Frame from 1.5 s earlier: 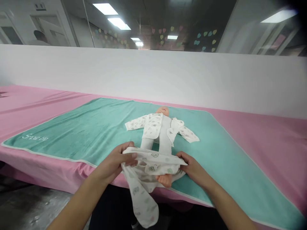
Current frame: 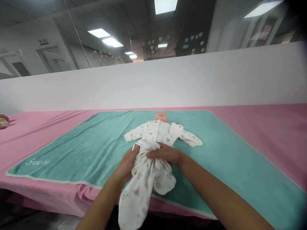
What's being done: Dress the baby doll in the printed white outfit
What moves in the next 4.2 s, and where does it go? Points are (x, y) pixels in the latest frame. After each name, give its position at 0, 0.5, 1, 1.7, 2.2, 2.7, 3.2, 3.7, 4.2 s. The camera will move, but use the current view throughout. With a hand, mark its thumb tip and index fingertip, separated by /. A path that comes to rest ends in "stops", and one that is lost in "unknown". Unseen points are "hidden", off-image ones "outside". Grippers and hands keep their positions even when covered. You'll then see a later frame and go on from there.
white printed baby pants: (146, 171) (146, 175) (150, 173) (145, 175) (142, 179) (128, 191) (130, 190) (144, 175) (154, 172)
baby doll with white cloth body: (159, 137) (159, 137) (155, 140) (153, 143) (152, 144) (156, 143) (156, 143) (155, 140) (163, 139)
left hand: (142, 148)/(147, 149) (144, 167)/(146, 161) (142, 165)/(143, 156) (129, 168)/(132, 154) (134, 172)/(126, 156) (118, 191)/(114, 192) (122, 190)/(126, 176) (128, 171)/(131, 158) (131, 156)/(139, 154)
right hand: (146, 156)/(143, 156) (149, 150)/(144, 153) (143, 156)/(138, 159) (134, 171)/(132, 164) (125, 168)/(124, 165) (133, 179)/(132, 175) (127, 176)/(133, 176) (136, 173)/(134, 163) (170, 145)/(175, 158)

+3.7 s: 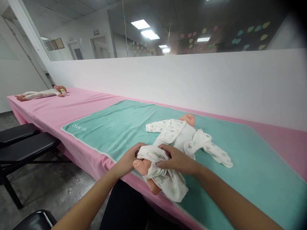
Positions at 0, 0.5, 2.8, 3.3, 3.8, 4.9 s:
white printed baby pants: (161, 170) (172, 171) (191, 185) (191, 185) (191, 185) (183, 178)
white printed baby wrap shirt: (174, 131) (174, 131) (168, 133) (163, 131) stops
baby doll with white cloth body: (178, 139) (185, 140) stops
left hand: (148, 160)/(151, 149) (154, 147)/(160, 148) (155, 127)/(153, 126) outside (76, 215)/(73, 212) (188, 164)/(191, 162)
right hand: (157, 165)/(154, 155) (195, 150)/(197, 166) (229, 140)/(228, 146) unknown

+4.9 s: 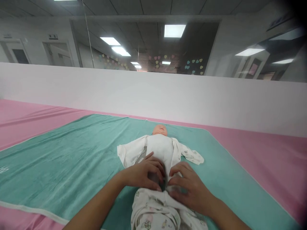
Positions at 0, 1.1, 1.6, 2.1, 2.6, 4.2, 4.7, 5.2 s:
white printed baby pants: (161, 210) (160, 198) (159, 193) (160, 179) (157, 182) (161, 190) stops
left hand: (162, 191)/(165, 187) (148, 171)/(145, 172) (142, 172)/(141, 166) (149, 152)/(146, 152) (148, 146)/(146, 147) (150, 150)/(148, 153) (151, 150)/(150, 153) (151, 149)/(146, 154)
right hand: (169, 193)/(169, 188) (173, 172)/(180, 177) (176, 174)/(179, 177) (174, 153)/(175, 157) (172, 152)/(168, 146) (176, 151)/(176, 157) (177, 162)/(179, 163) (177, 158)/(182, 161)

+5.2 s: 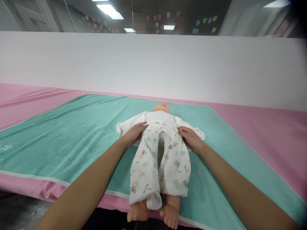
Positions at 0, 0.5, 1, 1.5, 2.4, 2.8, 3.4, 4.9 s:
white printed baby pants: (160, 161) (160, 161) (161, 164) (160, 165) (164, 164) (162, 157) (162, 157) (166, 155)
left hand: (150, 125)/(145, 130) (151, 127)/(146, 126) (152, 136)/(154, 132) (154, 131)/(154, 127) (153, 126)/(151, 126) (153, 116)/(151, 117) (146, 126)/(150, 125) (151, 126)/(149, 123)
right hand: (177, 133)/(183, 136) (177, 135)/(182, 134) (175, 142)/(171, 135) (173, 136)/(169, 131) (173, 128)/(176, 129) (172, 120)/(175, 123) (176, 125)/(177, 130) (177, 129)/(182, 130)

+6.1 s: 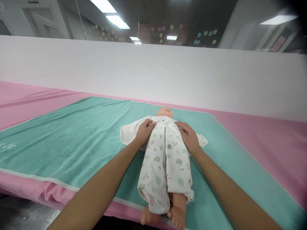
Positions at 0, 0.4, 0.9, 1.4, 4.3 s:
white printed baby pants: (166, 160) (163, 160) (161, 159) (165, 156) (163, 166)
left hand: (155, 123)/(154, 125) (151, 123)/(151, 125) (144, 215)/(144, 220) (147, 207)/(153, 201) (140, 212)/(141, 209)
right hand: (179, 128)/(174, 125) (174, 130)/(170, 123) (178, 206)/(189, 210) (186, 200)/(185, 188) outside/(159, 215)

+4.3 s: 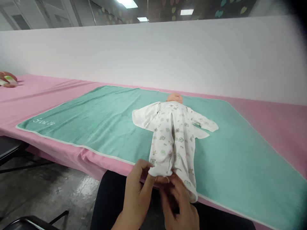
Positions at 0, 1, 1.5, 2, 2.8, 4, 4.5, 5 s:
white printed baby pants: (172, 144) (172, 145) (173, 143) (172, 146) (170, 151) stops
white printed baby wrap shirt: (150, 115) (150, 115) (150, 115) (150, 115) (162, 105) (172, 115) stops
left hand: (152, 170)/(153, 168) (151, 192)/(159, 187) (176, 184)/(183, 179) (149, 160)/(156, 157) (160, 97)/(159, 99) (162, 109)/(164, 108) stops

